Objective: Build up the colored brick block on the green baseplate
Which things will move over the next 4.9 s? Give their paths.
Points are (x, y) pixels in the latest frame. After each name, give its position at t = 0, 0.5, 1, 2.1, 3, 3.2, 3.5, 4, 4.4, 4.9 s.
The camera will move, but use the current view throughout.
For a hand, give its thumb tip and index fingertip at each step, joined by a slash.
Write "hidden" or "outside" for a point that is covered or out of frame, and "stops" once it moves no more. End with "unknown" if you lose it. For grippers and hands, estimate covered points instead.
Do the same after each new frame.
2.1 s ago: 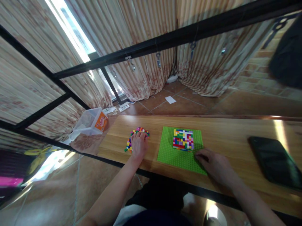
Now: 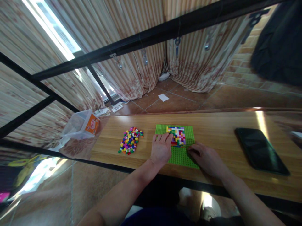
small yellow brick: hidden hidden hidden (136, 140) (148, 142) (157, 140) (170, 138) (171, 136) (170, 130) hidden
left hand: (170, 142)/(173, 136) (153, 143)/(154, 136) (137, 140)/(137, 138) (137, 140)/(138, 137) (148, 143)/(150, 140) (157, 141)/(160, 137) (171, 139)/(172, 138) (171, 137)/(172, 137) (170, 133)/(170, 131) (171, 133)/(170, 132)

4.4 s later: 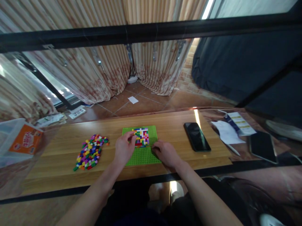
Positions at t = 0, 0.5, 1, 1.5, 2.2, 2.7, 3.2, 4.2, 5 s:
small green brick: hidden hidden hidden hidden hidden (109, 153) (137, 153) (139, 164) (143, 157)
left hand: (135, 136)/(136, 134) (136, 136)/(136, 135) (126, 138)/(129, 138) (83, 171)/(86, 167) (97, 165)/(100, 161) (106, 154)/(110, 154) (135, 153)/(137, 159) (139, 160)/(139, 166) (102, 153)/(106, 149)
right hand: (154, 149)/(152, 151) (154, 149)/(152, 151) (155, 150)/(153, 152) (155, 151)/(154, 151) (155, 151)/(155, 152) (154, 151)/(153, 152) (144, 156)/(144, 156) (139, 165)/(140, 173) (143, 159)/(142, 158)

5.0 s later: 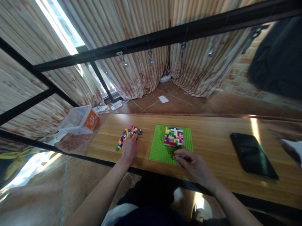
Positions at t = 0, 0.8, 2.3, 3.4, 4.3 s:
left hand: (137, 141)/(140, 138) (175, 153)/(178, 154) (171, 142)/(174, 140) (143, 138)/(144, 138) (169, 138)/(170, 139)
right hand: (176, 158)/(174, 156) (179, 155)/(178, 150) (175, 148)/(173, 139) (182, 147)/(179, 142) (186, 145)/(183, 141)

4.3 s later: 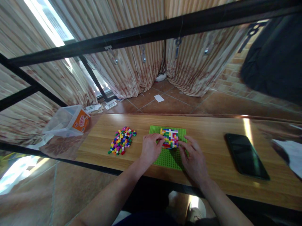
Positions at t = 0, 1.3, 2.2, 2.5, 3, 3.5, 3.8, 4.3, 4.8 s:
left hand: (163, 140)/(165, 141) (133, 137)/(135, 135) (139, 138)/(141, 138) (154, 139)/(158, 140) (167, 144)/(171, 143) (166, 142)/(168, 135) stops
right hand: (181, 147)/(178, 143) (180, 151)/(176, 144) (181, 147)/(174, 141) (182, 147)/(176, 142) (182, 148)/(177, 143) (183, 149)/(175, 140) (178, 151)/(167, 142) (172, 149)/(167, 141) (174, 152)/(167, 141)

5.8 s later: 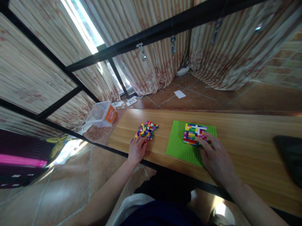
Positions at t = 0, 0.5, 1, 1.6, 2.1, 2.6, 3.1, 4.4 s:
left hand: (146, 143)/(148, 140) (148, 141)/(149, 139) (179, 140)/(180, 136) (194, 142)/(194, 139) (194, 143)/(193, 138) (194, 145)/(193, 139) (191, 145)/(192, 142) (192, 140)/(190, 141)

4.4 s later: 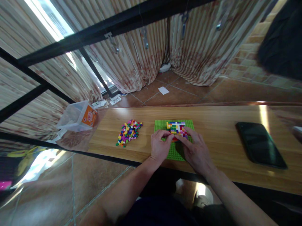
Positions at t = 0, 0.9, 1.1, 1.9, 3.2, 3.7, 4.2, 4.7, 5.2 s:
small red brick: hidden hidden hidden hidden (175, 150) (173, 141) (170, 138) (169, 137) (176, 138)
left hand: (173, 135)/(171, 136) (145, 143)/(147, 142) (122, 150)/(126, 145) (123, 142)/(125, 141) (176, 152)/(177, 150) (169, 144)/(172, 144) (169, 142)/(170, 141) (168, 140)/(169, 139) (173, 139)/(176, 139)
right hand: (185, 145)/(175, 136) (187, 144)/(182, 135) (188, 144)/(184, 136) (186, 143)/(182, 136) (179, 151)/(175, 152) (181, 140)/(175, 139) (180, 137)/(176, 137) (179, 139)/(175, 136) (190, 137)/(185, 130)

